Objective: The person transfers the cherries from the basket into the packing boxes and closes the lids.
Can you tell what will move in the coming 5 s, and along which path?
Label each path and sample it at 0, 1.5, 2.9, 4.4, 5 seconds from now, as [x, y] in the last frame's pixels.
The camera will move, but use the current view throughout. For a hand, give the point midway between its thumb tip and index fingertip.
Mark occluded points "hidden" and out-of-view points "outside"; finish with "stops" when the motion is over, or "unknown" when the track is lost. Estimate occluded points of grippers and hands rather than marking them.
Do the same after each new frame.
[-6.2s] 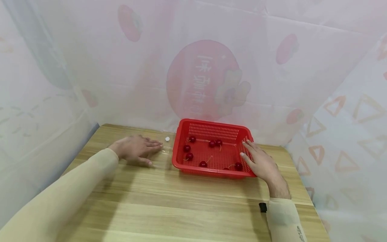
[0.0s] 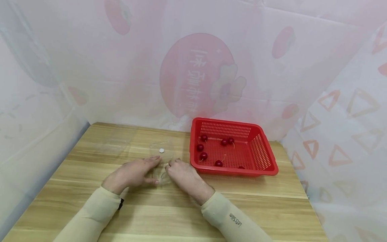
red cherry: [218, 163] [218, 163] [214, 154] [169, 171] [165, 177]
right hand: [166, 170] [206, 153] [203, 158] [163, 171] [160, 174]

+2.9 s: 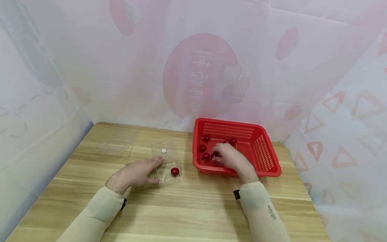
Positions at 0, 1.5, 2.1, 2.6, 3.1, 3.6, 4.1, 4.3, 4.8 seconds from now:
red cherry: [216, 155] [171, 171] [168, 177] [165, 165] stops
right hand: [206, 158] [165, 171] [162, 174] [168, 165] [188, 150] [200, 149] [199, 154] [199, 158] [201, 157]

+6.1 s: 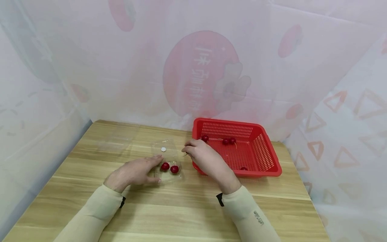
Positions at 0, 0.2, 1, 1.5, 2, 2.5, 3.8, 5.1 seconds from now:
right hand: [180, 153] [176, 157] [169, 163] [165, 169] [160, 169] [165, 166] [194, 143] [197, 152]

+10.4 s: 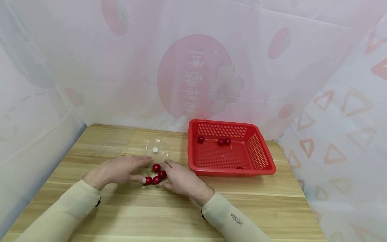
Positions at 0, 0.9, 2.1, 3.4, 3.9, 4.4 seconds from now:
left hand: [146, 169] [154, 138] [152, 134] [156, 163] [155, 173] [155, 173]
right hand: [156, 175] [158, 173] [159, 173] [162, 173] [164, 175] [164, 167]

